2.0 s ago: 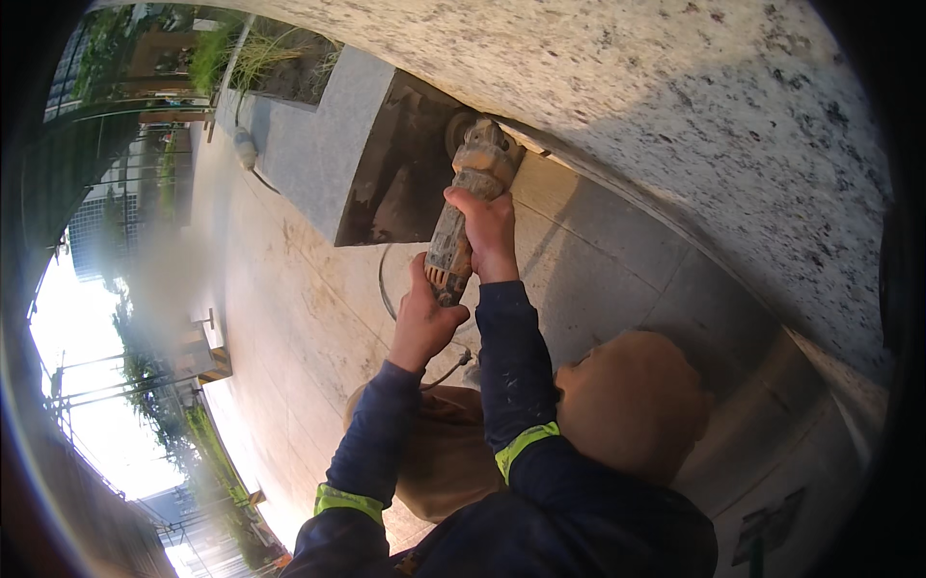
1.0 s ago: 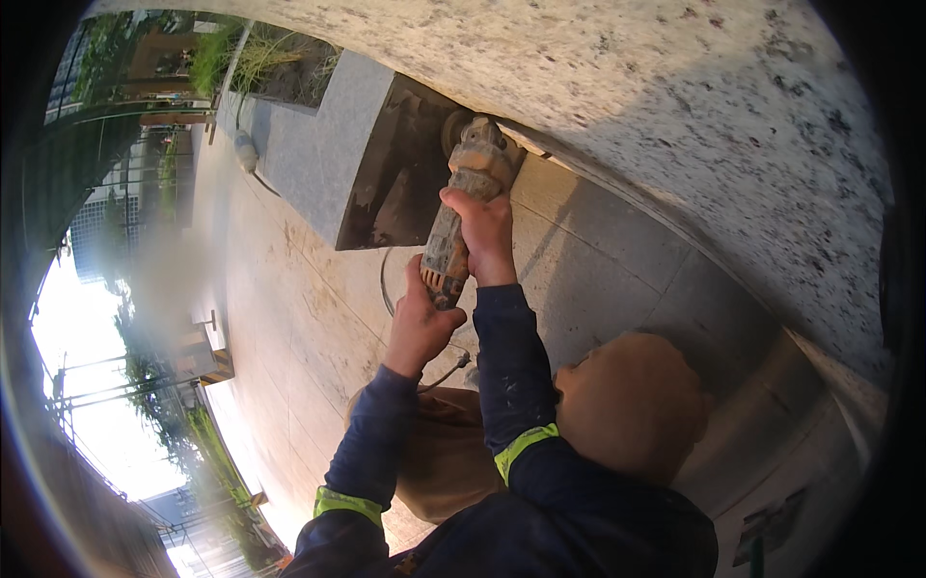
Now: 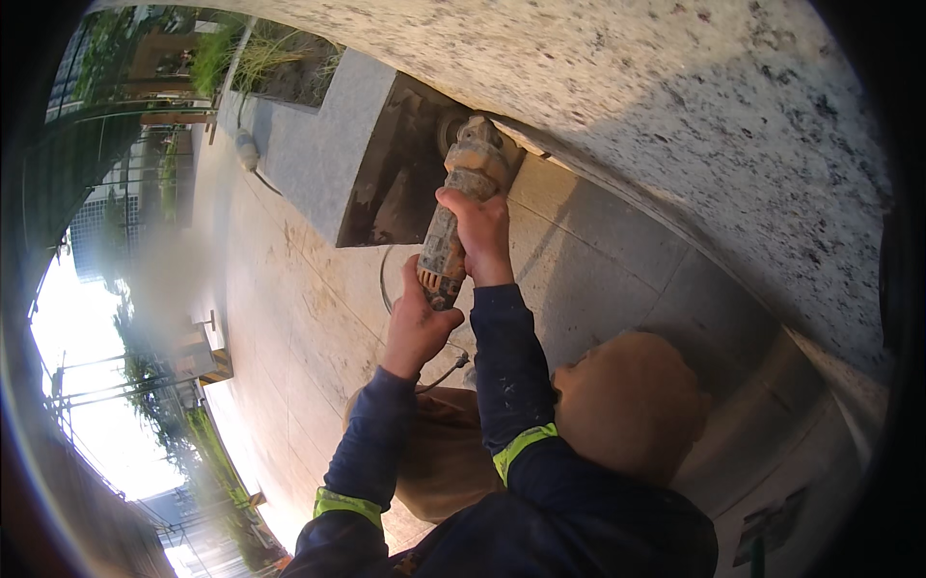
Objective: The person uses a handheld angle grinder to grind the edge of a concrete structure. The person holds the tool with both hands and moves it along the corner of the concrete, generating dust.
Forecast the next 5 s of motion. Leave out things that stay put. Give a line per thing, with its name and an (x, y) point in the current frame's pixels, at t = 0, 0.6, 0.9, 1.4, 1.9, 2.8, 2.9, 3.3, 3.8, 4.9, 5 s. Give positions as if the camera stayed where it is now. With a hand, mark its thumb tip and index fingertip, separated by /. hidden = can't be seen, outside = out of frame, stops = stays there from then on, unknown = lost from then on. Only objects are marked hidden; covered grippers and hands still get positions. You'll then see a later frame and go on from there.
dusty corded angle grinder: (457, 210) (458, 208) (458, 211) (464, 222) (456, 217) (480, 198) (480, 199) (479, 194) (479, 190) (479, 177) (479, 177)
left hand: (456, 311)/(419, 257) (457, 310)/(419, 256) (457, 312)/(419, 257) (449, 319)/(414, 261) (441, 319)/(410, 258) (464, 285)/(437, 235) (466, 284)/(439, 233) (470, 275)/(440, 227) (467, 272)/(439, 220) (465, 265)/(439, 215) (464, 265)/(439, 215)
right hand: (443, 188)/(461, 177) (445, 188)/(461, 176) (443, 192)/(463, 177) (456, 194)/(469, 194) (450, 196)/(463, 194) (465, 186)/(486, 188) (468, 186)/(488, 186) (468, 182)/(487, 181) (463, 181)/(487, 180) (459, 169)/(490, 166) (459, 169)/(489, 166)

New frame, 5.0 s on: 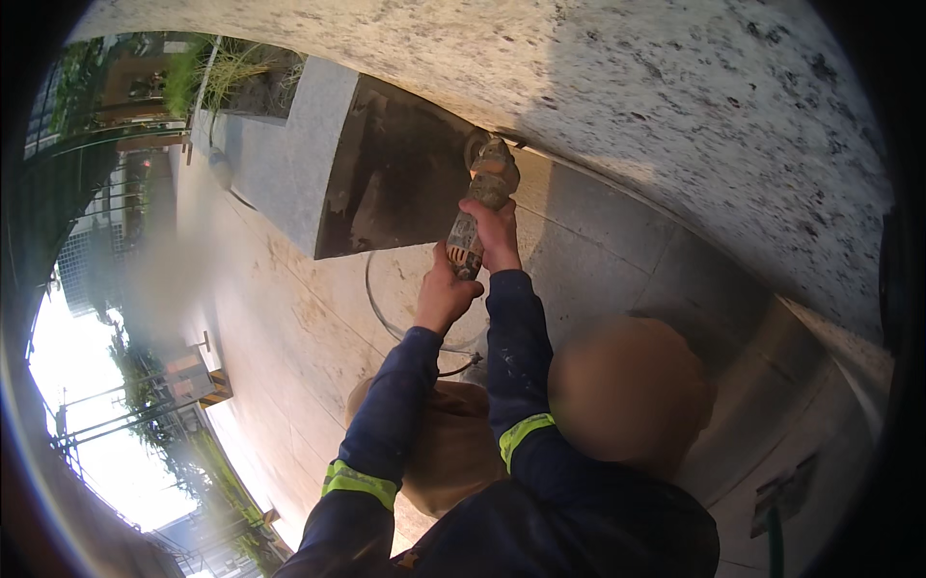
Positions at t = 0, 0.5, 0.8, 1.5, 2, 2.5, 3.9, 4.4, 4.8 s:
left hand: (471, 286)/(443, 242) (475, 282)/(446, 238) (476, 281)/(447, 237) (476, 281)/(443, 236) (479, 282)/(442, 236) (487, 293)/(451, 245) stops
right hand: (463, 201)/(486, 195) (464, 195)/(488, 188) (466, 194)/(488, 187) (460, 192)/(483, 183) (461, 194)/(485, 182) (469, 201)/(495, 188) (469, 202)/(498, 182) stops

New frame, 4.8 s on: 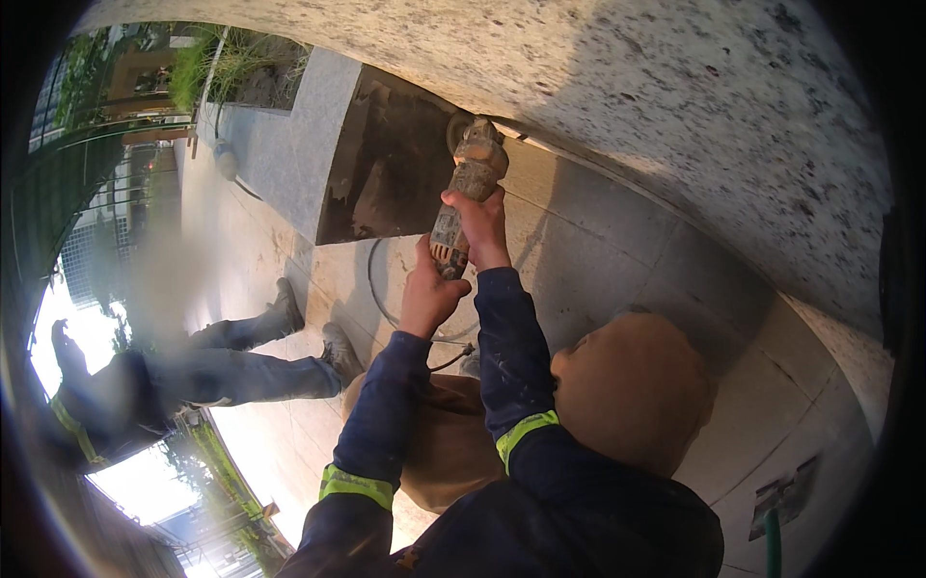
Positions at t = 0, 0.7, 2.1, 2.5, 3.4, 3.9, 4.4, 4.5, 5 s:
dusty corded angle grinder: (464, 197) (470, 200) (479, 240) (478, 217) (482, 211) (486, 213) (483, 229) (485, 227) (485, 218)
left hand: (464, 285)/(431, 238) (466, 285)/(434, 240) (460, 312)/(437, 262) (465, 289)/(440, 243) (470, 278)/(448, 234) (473, 284)/(446, 233) (470, 301)/(443, 252) (472, 300)/(445, 252) (472, 291)/(445, 243)
right hand: (447, 194)/(476, 180) (451, 194)/(477, 186) (472, 226)/(480, 224) (468, 204)/(482, 204) (474, 199)/(476, 199) (479, 204)/(479, 203) (474, 223)/(486, 219) (475, 223)/(487, 218) (474, 214)/(487, 209)

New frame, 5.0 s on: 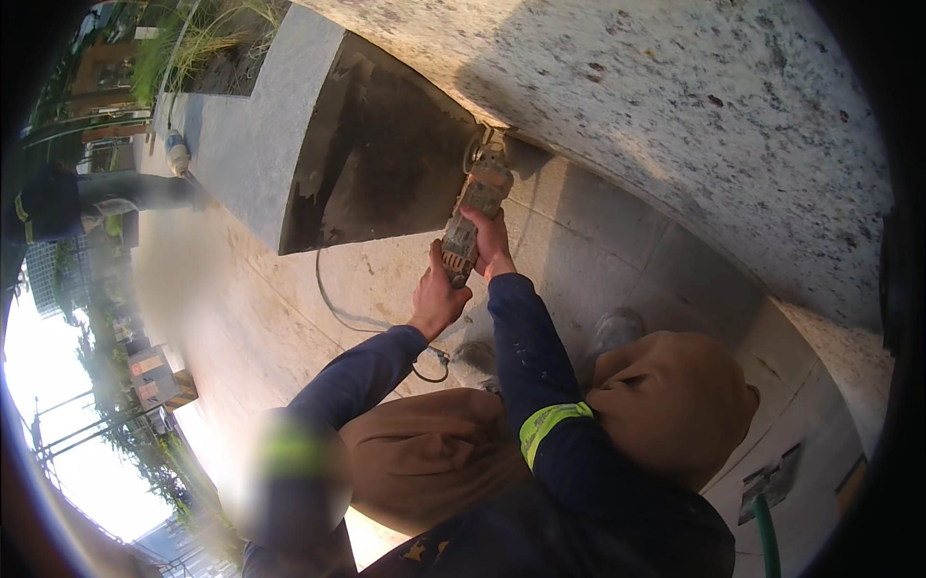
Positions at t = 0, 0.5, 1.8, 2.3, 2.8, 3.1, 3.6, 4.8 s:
left hand: (463, 291)/(432, 239) (464, 286)/(432, 234) (463, 283)/(430, 230) (463, 282)/(429, 229) (474, 294)/(440, 245) (481, 289)/(453, 251) (474, 283)/(445, 245) (479, 278)/(451, 241)
right hand: (464, 207)/(475, 200) (463, 203)/(473, 195) (462, 196)/(472, 193) (462, 193)/(469, 191) (479, 207)/(473, 205) (484, 204)/(476, 204) (472, 199)/(473, 199) (470, 194)/(478, 192)

